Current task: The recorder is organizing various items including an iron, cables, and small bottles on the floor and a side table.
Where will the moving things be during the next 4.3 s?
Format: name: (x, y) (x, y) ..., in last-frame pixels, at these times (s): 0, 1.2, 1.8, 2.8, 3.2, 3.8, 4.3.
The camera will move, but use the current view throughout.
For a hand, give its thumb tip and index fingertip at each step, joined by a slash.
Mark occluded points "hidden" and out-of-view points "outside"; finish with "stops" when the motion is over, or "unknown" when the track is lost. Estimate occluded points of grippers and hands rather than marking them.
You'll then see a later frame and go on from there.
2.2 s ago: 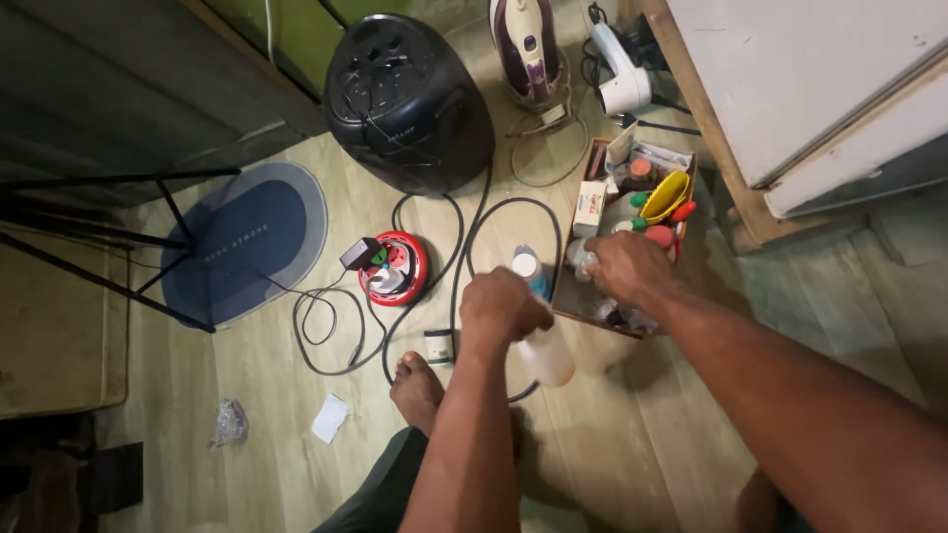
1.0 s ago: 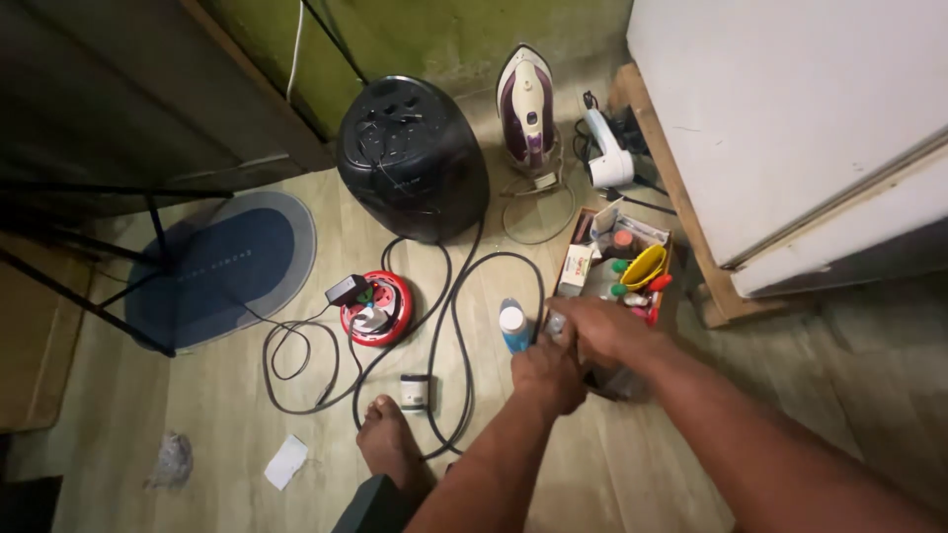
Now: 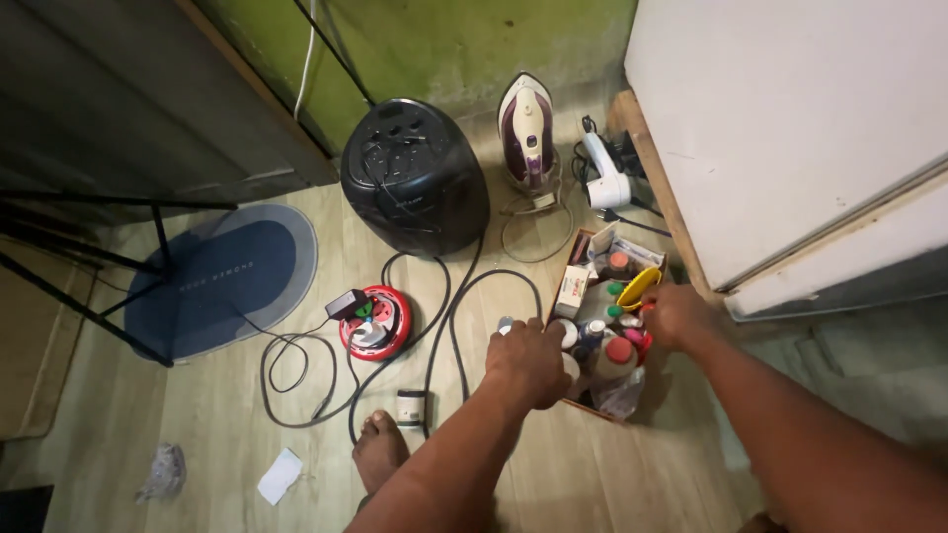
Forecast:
yellow plastic funnel: (638, 289) (630, 296) (626, 302) (641, 338) stops
left hand: (565, 377)/(553, 338) (556, 382)/(541, 347) (554, 366)/(552, 325) (533, 377)/(530, 346) (510, 360)/(522, 341) (566, 331)/(568, 298) (514, 322)/(513, 312)
right hand: (645, 314)/(641, 301) (648, 326)/(649, 332) (637, 280)/(646, 273) (643, 304)/(648, 273) (650, 282)/(666, 245) (640, 297)/(651, 264) (647, 322)/(654, 290)

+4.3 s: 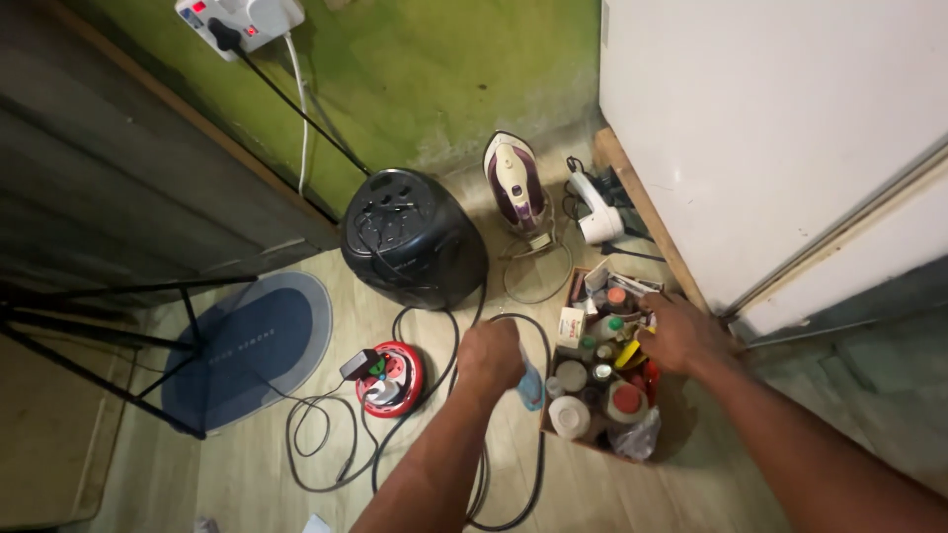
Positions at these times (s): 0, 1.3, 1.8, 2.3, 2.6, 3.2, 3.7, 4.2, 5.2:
left hand: (508, 353)/(508, 343) (578, 317)/(582, 240) unknown
right hand: (641, 334)/(644, 301) (640, 312)/(622, 269) unknown

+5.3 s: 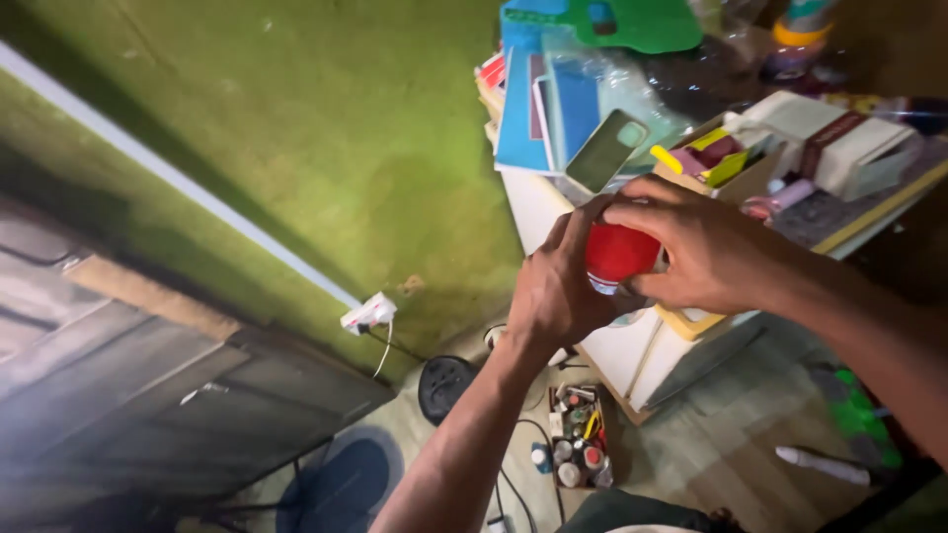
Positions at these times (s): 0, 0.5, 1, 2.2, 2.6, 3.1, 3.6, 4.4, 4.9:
clear jar with red lid: (621, 259) (515, 358) (507, 381) (518, 407) stops
amber perfume bottle with pink top: (758, 212) (758, 212) (758, 212) (758, 212) (758, 212) (758, 212) (761, 209) (767, 205) (733, 243)
left hand: (637, 291)/(605, 192) (535, 374)/(495, 322) (510, 389)/(491, 363) (511, 400)/(491, 375) (490, 380)/(478, 362) (579, 257)/(533, 158) (713, 257)/(707, 107) (836, 219)/(810, 187) (800, 249)/(783, 234)
right hand: (623, 289)/(599, 217) (541, 371)/(497, 331) (517, 387)/(493, 367) (521, 402)/(502, 383) (497, 383)/(495, 369) (592, 244)/(564, 190) (778, 237)/(729, 150) outside/(922, 105) (935, 181)/(907, 154)

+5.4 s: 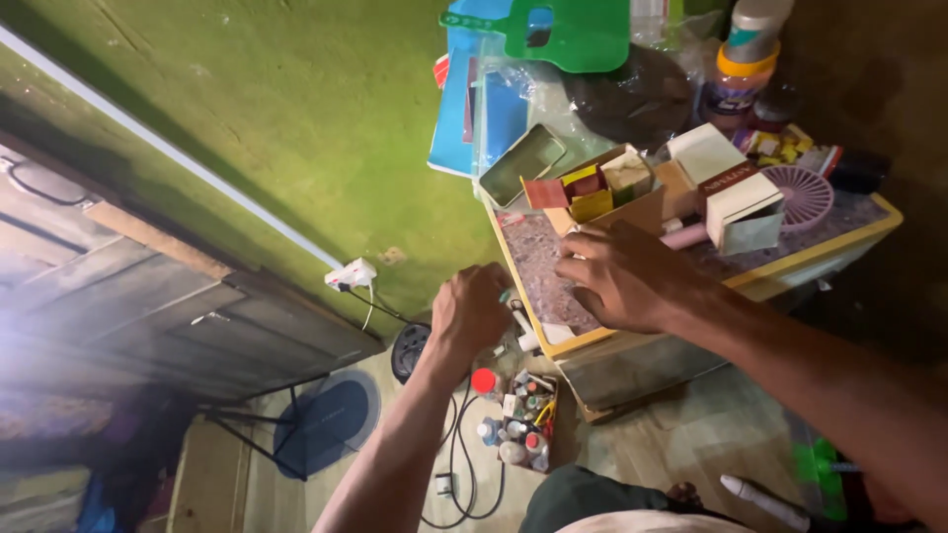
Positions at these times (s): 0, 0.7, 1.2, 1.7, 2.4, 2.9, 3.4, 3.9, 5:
amber perfume bottle with pink top: (602, 288) (601, 289) (622, 275) (617, 270) stops
white carton with maroon band: (726, 187) (726, 187) (726, 187) (726, 187) (720, 197) (711, 177) (709, 166) (705, 146) (732, 111)
left hand: (501, 304)/(505, 282) (529, 243)/(517, 214) (610, 227)/(607, 182) (641, 258)/(646, 208) (690, 251)/(702, 198) (623, 184)/(624, 130) (570, 169)/(570, 118) (573, 156)/(575, 109) (524, 137)/(522, 97)
right hand: (583, 295)/(569, 275) (590, 277)/(595, 266) (626, 247)/(629, 240) (688, 245)/(698, 238) (765, 222)/(764, 199) (707, 210)/(736, 143) (705, 114)/(707, 79) (695, 131)/(706, 90) (588, 149)/(581, 113)

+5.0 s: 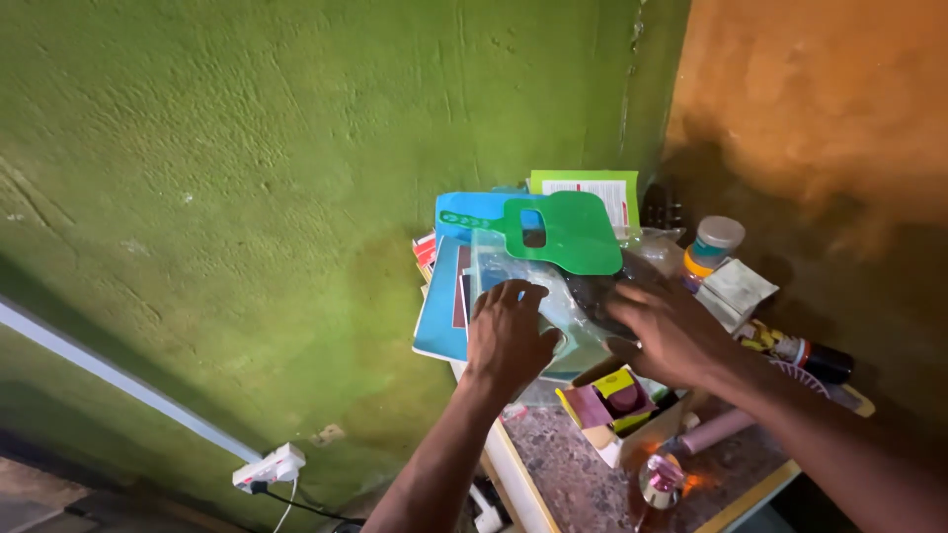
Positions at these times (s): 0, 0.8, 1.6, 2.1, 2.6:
green guitar-shaped plastic hand fan: (555, 231) (577, 239) (827, 280) (910, 508) outside
left hand: (553, 331)/(546, 291) (540, 245)/(541, 233) (753, 301)/(742, 278) (875, 461)/(873, 417) outside
right hand: (623, 345)/(608, 308) (625, 330)/(611, 290) (820, 366)/(904, 290) outside outside

